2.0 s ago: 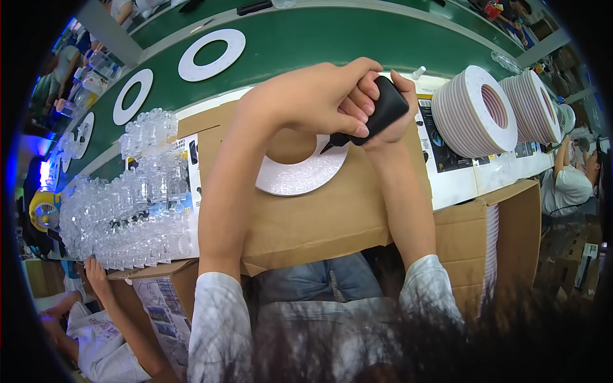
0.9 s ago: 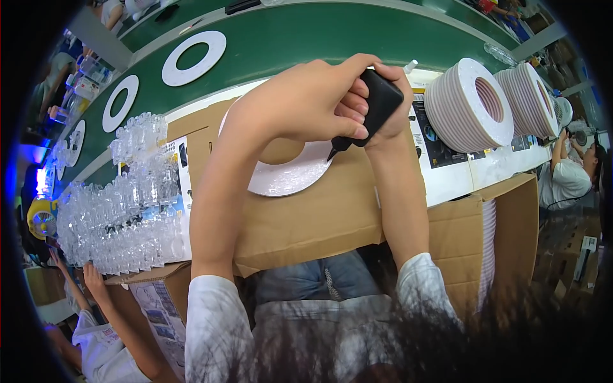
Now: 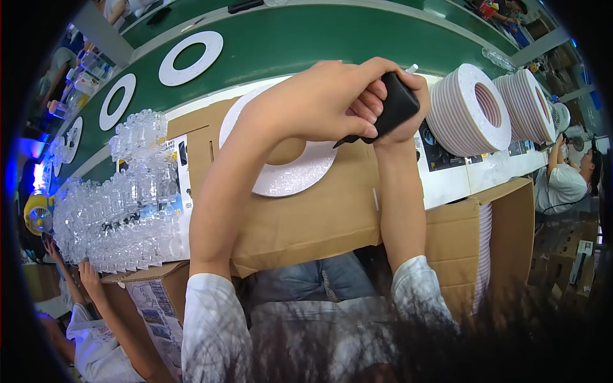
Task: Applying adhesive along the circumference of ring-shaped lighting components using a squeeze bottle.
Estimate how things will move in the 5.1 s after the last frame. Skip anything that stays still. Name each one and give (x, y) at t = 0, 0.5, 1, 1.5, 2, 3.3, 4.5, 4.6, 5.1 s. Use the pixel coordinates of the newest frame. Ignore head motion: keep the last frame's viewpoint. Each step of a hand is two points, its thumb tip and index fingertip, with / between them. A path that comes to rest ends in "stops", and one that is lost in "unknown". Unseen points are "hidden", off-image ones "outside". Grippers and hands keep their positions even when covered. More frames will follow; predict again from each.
black squeeze bottle: (387, 109) (381, 107) (333, 85) (300, 81) (238, 74) (232, 80) (224, 96) (221, 103) (219, 122)
left hand: (369, 126)/(392, 81) (364, 128)/(389, 80) (347, 93)/(354, 46) (322, 68)/(294, 63) (266, 35)/(245, 44) (252, 46)/(236, 51) (248, 52)/(237, 60) (245, 55)/(235, 65) (230, 74)/(223, 85)
right hand: (411, 71)/(388, 93) (402, 68)/(381, 93) (371, 79)/(337, 49) (260, 113)/(278, 72) (222, 95)/(221, 68) (216, 101)/(213, 78) (209, 119)/(204, 90) (211, 127)/(207, 100) (213, 145)/(210, 129)

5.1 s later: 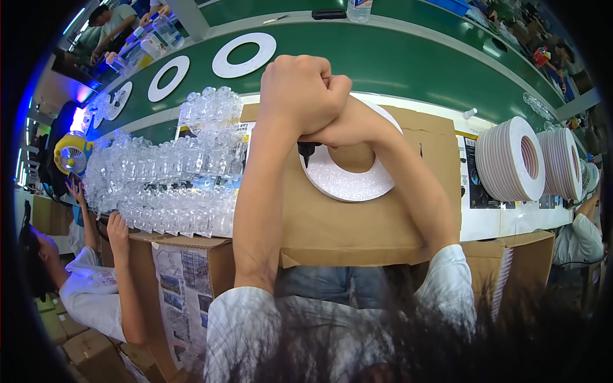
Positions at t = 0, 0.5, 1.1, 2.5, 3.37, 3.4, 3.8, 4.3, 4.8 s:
black squeeze bottle: (310, 120) (311, 115) (319, 112) (330, 110) hidden hidden hidden hidden hidden
left hand: (331, 81)/(320, 88) (332, 79)/(321, 87) (337, 75)/(326, 80) (347, 76)/(333, 81) (434, 146)/(414, 140) (432, 146)/(413, 141) (423, 149)/(408, 145) (432, 152)/(416, 147) (434, 155)/(420, 153)
right hand: (300, 139)/(299, 124) (302, 137)/(295, 118) (305, 130)/(302, 110) (314, 128)/(315, 116) (364, 165)/(383, 136) (364, 164)/(382, 136) (368, 166)/(390, 143) (375, 165)/(393, 146) (372, 186)/(401, 138)

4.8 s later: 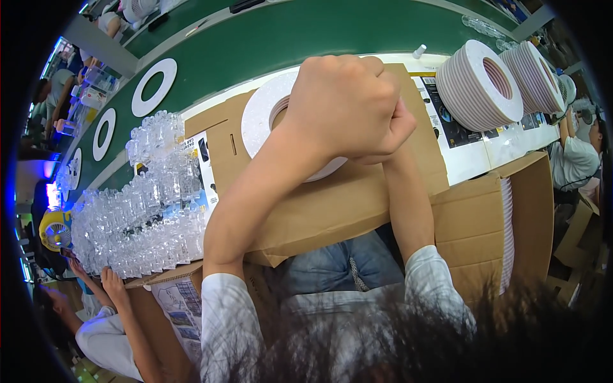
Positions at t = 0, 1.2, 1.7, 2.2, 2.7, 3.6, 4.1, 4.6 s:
black squeeze bottle: hidden hidden hidden hidden hidden (374, 95) (403, 81) (394, 76)
flat white ring: (296, 125) (296, 125) (296, 125) (296, 125) (296, 125) (296, 125) (296, 102) (268, 40)
left hand: (385, 101)/(367, 103) (386, 104)/(361, 107) (387, 105)/(359, 109) (386, 111)/(358, 110) (370, 108)/(349, 109) (325, 69)/(318, 36) (285, 72)/(284, 54) (251, 37)/(239, 33)
right hand: (330, 157)/(342, 96) (335, 173)/(342, 102) (335, 177)/(340, 108) (327, 182)/(337, 105) (317, 155)/(317, 119) (360, 103)/(344, 88) (410, 71)/(372, 72) (390, 63)/(372, 67)

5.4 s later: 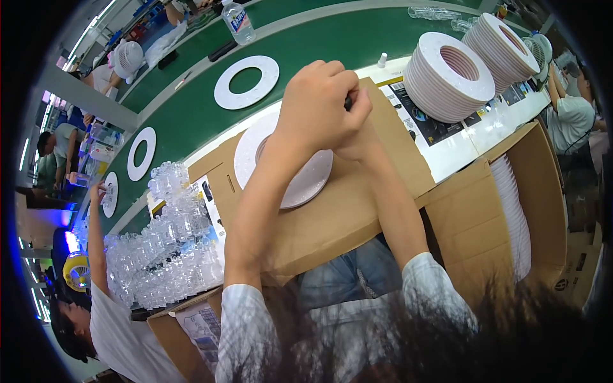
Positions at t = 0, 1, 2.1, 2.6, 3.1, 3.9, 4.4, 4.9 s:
black squeeze bottle: (337, 117) (338, 121) (329, 131) (336, 131) (341, 134) (350, 133) (346, 134) (332, 127)
left hand: (364, 93)/(346, 98) (355, 93)/(342, 100) (345, 103)/(332, 106) (357, 102)/(338, 106) (358, 99)/(341, 107) (367, 105)/(349, 110) (360, 104)/(347, 109) (355, 104)/(339, 103)
right hand: (312, 130)/(320, 95) (311, 133)/(313, 98) (314, 142)/(310, 111) (313, 147)/(316, 110) (320, 150)/(321, 103) (326, 144)/(331, 105) (325, 149)/(331, 107) (318, 150)/(325, 118)

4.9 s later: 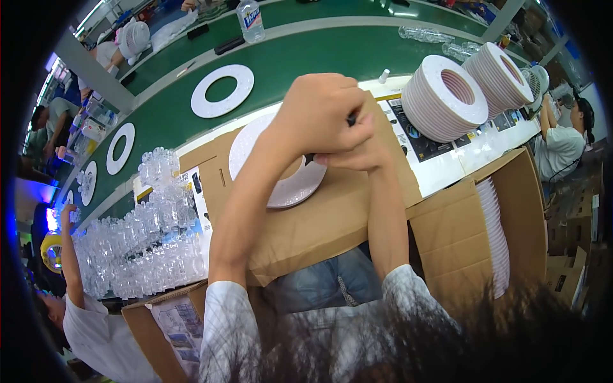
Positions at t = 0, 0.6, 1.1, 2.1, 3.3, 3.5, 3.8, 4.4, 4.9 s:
black squeeze bottle: (335, 132) (321, 98) (321, 99) (296, 78) (247, 70) (268, 67) (276, 68) (276, 64) (275, 62)
left hand: (360, 113)/(345, 110) (340, 88)/(330, 76) (343, 93)/(325, 88) (318, 62)/(312, 53) (266, 45)/(273, 45) (291, 49)/(292, 51) (299, 53)/(299, 53) (300, 52)/(298, 51) (296, 49)/(294, 47)
right hand: (318, 154)/(328, 123) (307, 118)/(323, 75) (308, 125)/(314, 85) (305, 89)/(295, 88) (381, 71)/(354, 58) (350, 116)/(363, 120) (347, 127)/(361, 129) (412, 67)/(405, 94) (357, 129)/(378, 129)

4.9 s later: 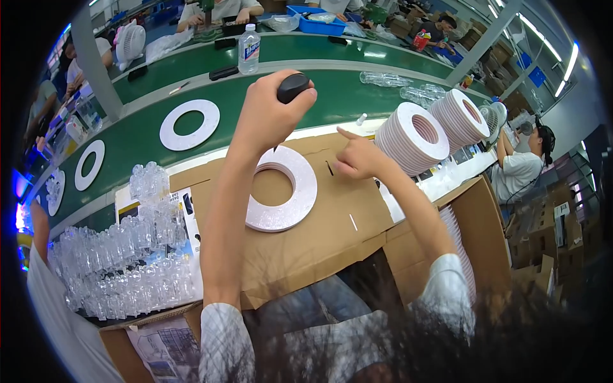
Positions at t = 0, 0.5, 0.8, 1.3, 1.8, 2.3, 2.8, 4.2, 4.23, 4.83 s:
black squeeze bottle: (289, 101) (292, 101) (300, 100) (295, 98) (300, 104) (302, 107) (328, 161) (310, 182) stops
left hand: (311, 93)/(306, 91) (313, 94)/(306, 91) (321, 95)/(313, 92) (320, 95)/(314, 90) (323, 100)/(317, 95) (326, 103)/(320, 102) (355, 155)/(343, 153) (321, 190)/(297, 177) stops
right hand: (337, 165)/(354, 165) (355, 174)/(364, 167) (361, 172)/(369, 164) (351, 153)/(361, 149) (329, 159)/(339, 158) (323, 141)/(321, 139) (311, 184)/(312, 154) (296, 205)/(297, 178) stops

